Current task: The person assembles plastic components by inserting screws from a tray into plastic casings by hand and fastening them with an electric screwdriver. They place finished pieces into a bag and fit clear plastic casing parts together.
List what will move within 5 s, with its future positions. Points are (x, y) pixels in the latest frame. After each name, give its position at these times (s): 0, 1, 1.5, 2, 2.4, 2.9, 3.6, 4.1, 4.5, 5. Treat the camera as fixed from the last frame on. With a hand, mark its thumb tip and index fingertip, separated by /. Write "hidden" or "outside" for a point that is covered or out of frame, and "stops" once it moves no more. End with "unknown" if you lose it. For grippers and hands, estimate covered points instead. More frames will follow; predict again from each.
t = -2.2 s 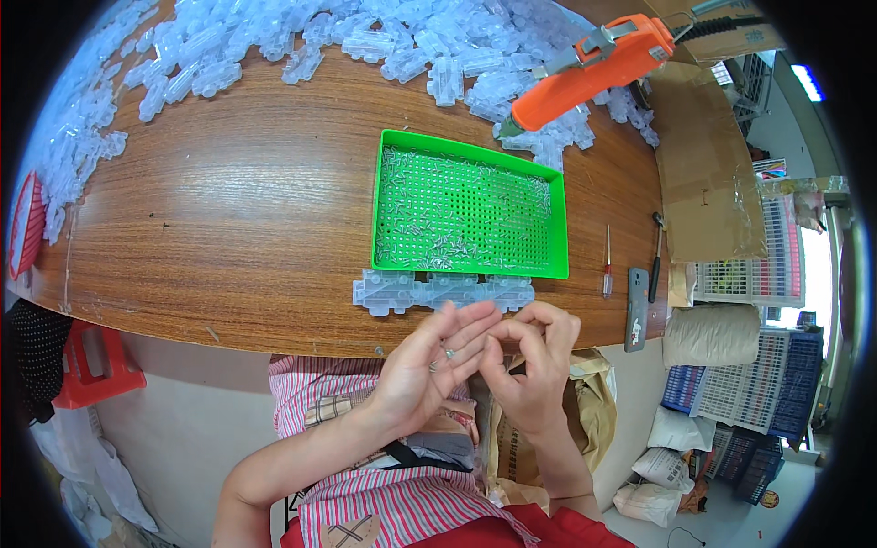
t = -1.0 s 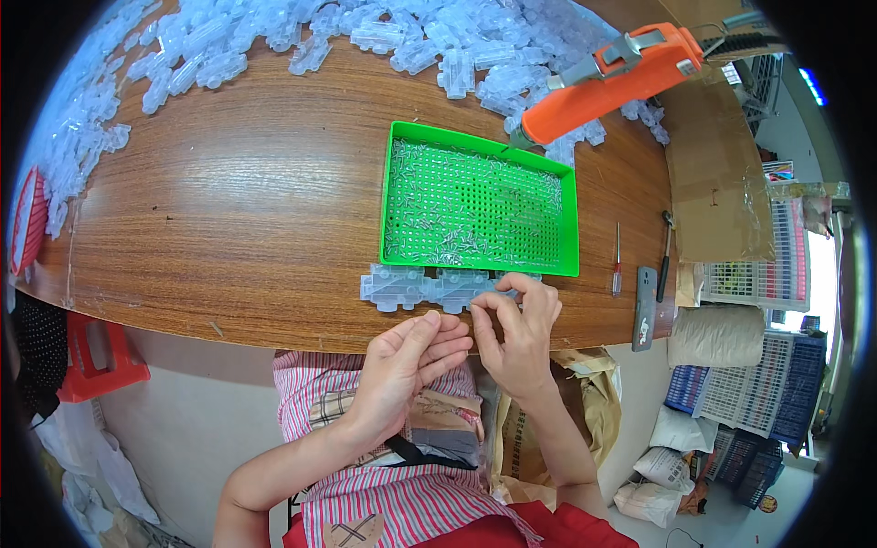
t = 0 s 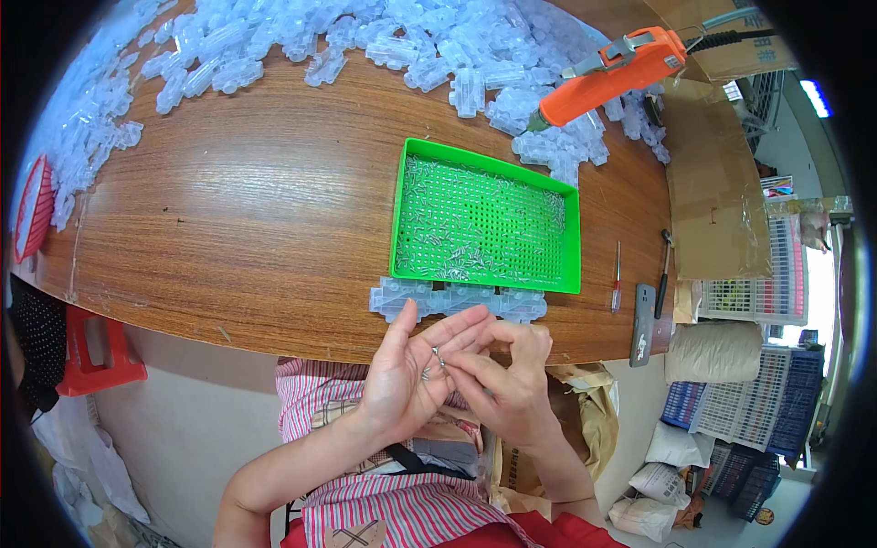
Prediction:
left hand: (408, 301)/(479, 311) (427, 293)/(489, 300) (464, 316)/(484, 331) (437, 328)/(452, 347) (419, 326)/(436, 346) (420, 326)/(440, 344) (426, 322)/(451, 336) (431, 326)/(452, 338) (428, 326)/(450, 342) (371, 314)/(414, 324)
right hand: (459, 371)/(458, 356) (460, 363)/(462, 350) (485, 334)/(493, 326) (479, 321)/(487, 313) (462, 312)/(466, 302) (461, 316)/(465, 309) (457, 350)/(459, 332) (454, 351)/(457, 338) (449, 343)/(457, 336) (449, 311)/(449, 302)

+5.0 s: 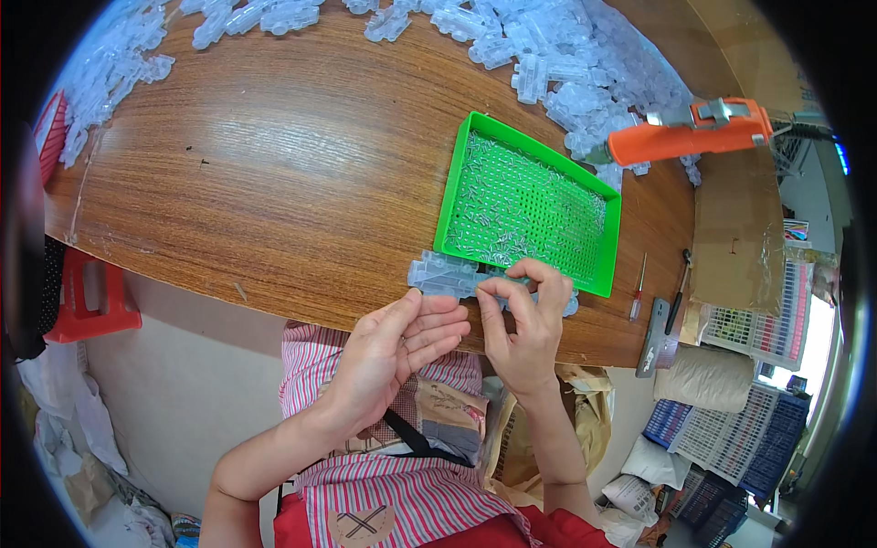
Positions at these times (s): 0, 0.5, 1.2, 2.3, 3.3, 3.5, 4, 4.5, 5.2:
handful of small metal screws: hidden (420, 341) (425, 340) hidden hidden (400, 336) (416, 360) (390, 344) (353, 321)
left hand: (408, 289)/(449, 304) (386, 265)/(470, 288) (407, 270)/(488, 286) (444, 319)/(457, 329) (408, 284)/(438, 319) (378, 261)/(458, 299) (384, 262)/(483, 298) (385, 293)/(420, 320) (333, 257)/(375, 259)
right hand: (486, 296)/(490, 287) (464, 354)/(467, 340) (463, 350)/(471, 339) (472, 337)/(477, 328) (468, 297)/(475, 289) (467, 324)/(474, 311) (442, 342)/(443, 327) (452, 290)/(462, 278) (458, 279)/(458, 261)

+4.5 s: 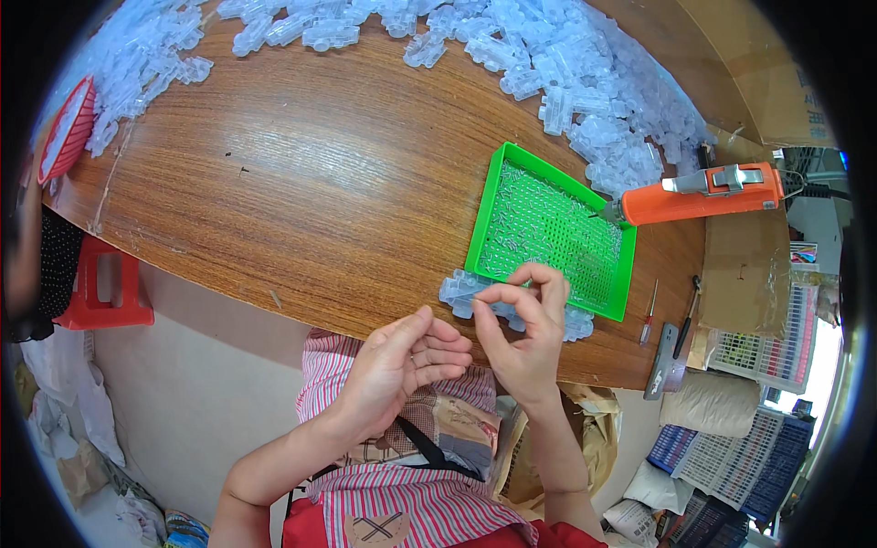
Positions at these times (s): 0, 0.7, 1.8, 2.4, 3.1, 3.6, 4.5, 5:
orange electric screwdriver: (702, 195) (702, 195) (684, 163) (703, 207) (623, 342) (603, 368) (564, 373) (606, 406)
clear plastic casing: (465, 292) (465, 292) (465, 292) (465, 292) (406, 360) (438, 363) (442, 366) (442, 359)
handful of small metal screws: (421, 356) (387, 333) hidden hidden hidden hidden hidden hidden
left hand: (418, 308)/(449, 335) (372, 271)/(412, 276) (537, 207)/(574, 175) (468, 321)/(463, 243) (422, 384)/(386, 348) (432, 355)/(420, 359) (440, 361)/(425, 365) (439, 361)/(423, 370)
right hand: (480, 309)/(491, 298) (487, 299)/(488, 281) (667, 119)/(650, 122) (722, 198)/(689, 143) (587, 356)/(546, 280) (561, 382)/(525, 317) (493, 405)/(480, 323) (582, 437)/(529, 345)

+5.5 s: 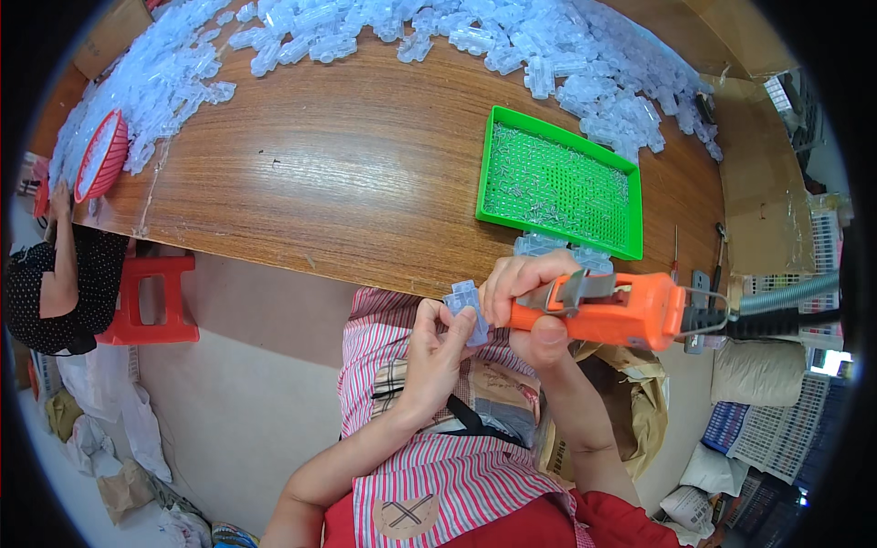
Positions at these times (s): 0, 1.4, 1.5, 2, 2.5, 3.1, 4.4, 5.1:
orange electric screwdriver: (599, 308) (600, 297) (603, 302) (580, 300) (712, 247) (714, 248) (608, 303) (621, 291)
clear plastic casing: (466, 311) (459, 305) (459, 306) (458, 305) (382, 217) (377, 209) stops
clear plastic casing: (553, 251) (553, 251) (553, 251) (553, 251) (553, 251) (546, 259) (469, 325) (486, 317)
left hand: (466, 309)/(450, 322) (462, 308)/(450, 306) (462, 308)/(449, 306) (467, 308)/(448, 307) (376, 221)/(346, 198) (525, 276)/(531, 239) (467, 318)/(474, 325) (485, 316)/(473, 314)
right hand: (552, 334)/(517, 275) (616, 328)/(538, 269) (612, 330)/(538, 272) (526, 338)/(496, 267) (719, 253)/(662, 210) (710, 248)/(658, 211) (622, 335)/(533, 263) (620, 326)/(538, 246)

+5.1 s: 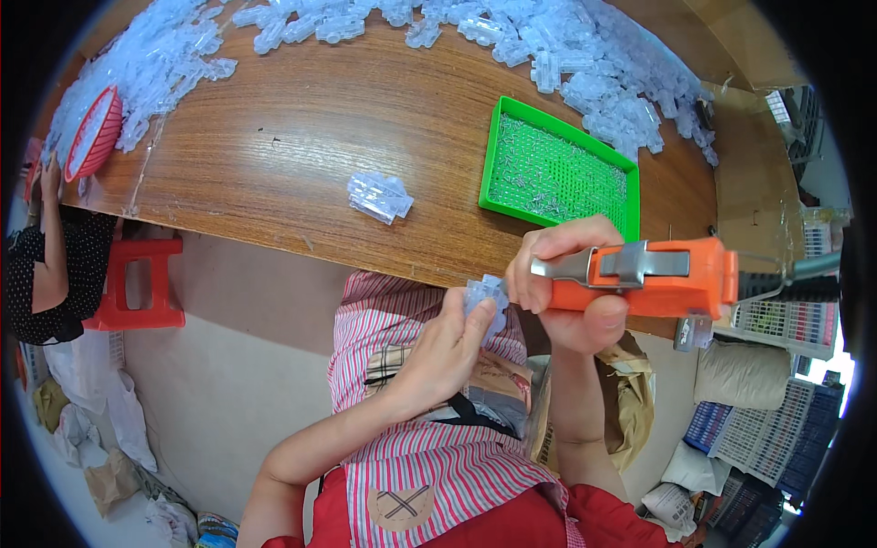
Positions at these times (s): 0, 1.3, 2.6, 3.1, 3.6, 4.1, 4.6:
orange electric screwdriver: (630, 279) (591, 303) (587, 313) (720, 237) (734, 257) (740, 277) (700, 271)
clear plastic casing: (485, 304) (463, 298) (449, 288) (429, 227) (425, 199) stops
clear plastic casing: (588, 256) (588, 256) (588, 256) (588, 256) (588, 256) (583, 272) (491, 292)
left hand: (485, 304)/(471, 302) (463, 302)/(454, 308) (454, 296)/(447, 290) (427, 239)/(410, 226) (529, 236)/(522, 223) (558, 290)/(572, 256) (503, 318)/(477, 275)
right hand: (631, 312)/(548, 233) (543, 338)/(500, 264) (539, 343)/(500, 273) (741, 259)/(662, 191) (738, 259)/(688, 213) (741, 277)/(702, 233) (700, 287)/(643, 233)

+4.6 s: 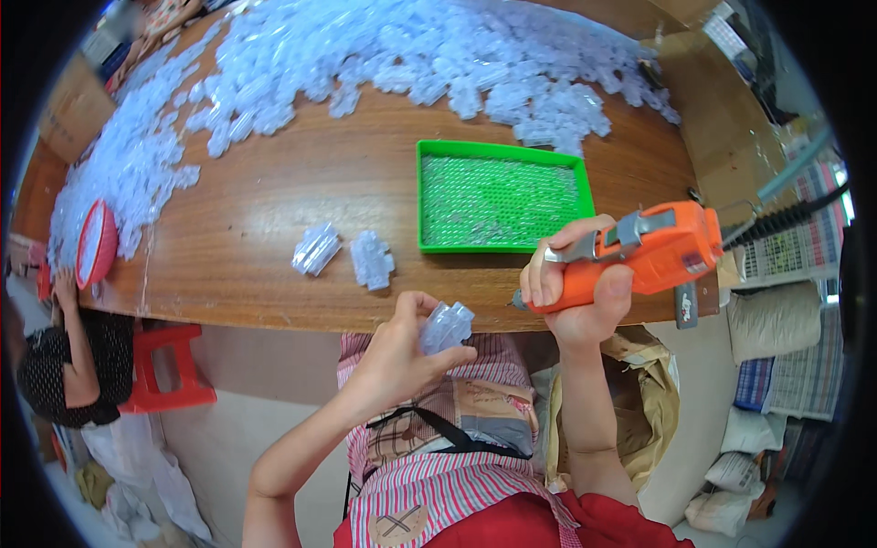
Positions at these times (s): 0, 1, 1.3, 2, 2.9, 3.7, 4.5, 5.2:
orange electric screwdriver: (630, 258) (529, 306) (511, 308) (534, 347) (549, 316) (517, 313) (550, 100) (550, 100)
clear plastic casing: (371, 260) (371, 260) (371, 260) (371, 260) (371, 260) (371, 260) (371, 260) (411, 312)
clear plastic casing: (447, 327) (428, 345) (430, 345) (429, 343) (416, 342) (410, 338) (454, 323) (501, 396)
left hand: (466, 349)/(436, 314) (427, 345)/(431, 342) (429, 346)/(432, 347) (427, 344)/(429, 346) (422, 339)/(419, 336) (416, 334)/(413, 331) (435, 347)/(402, 284) (434, 337)/(406, 267)
right hand: (628, 278)/(558, 237) (466, 351)/(424, 303) (448, 353)/(418, 297) (454, 364)/(435, 335) (528, 362)/(448, 304) (439, 353)/(410, 303) (434, 332)/(445, 283) (519, 360)/(493, 366)

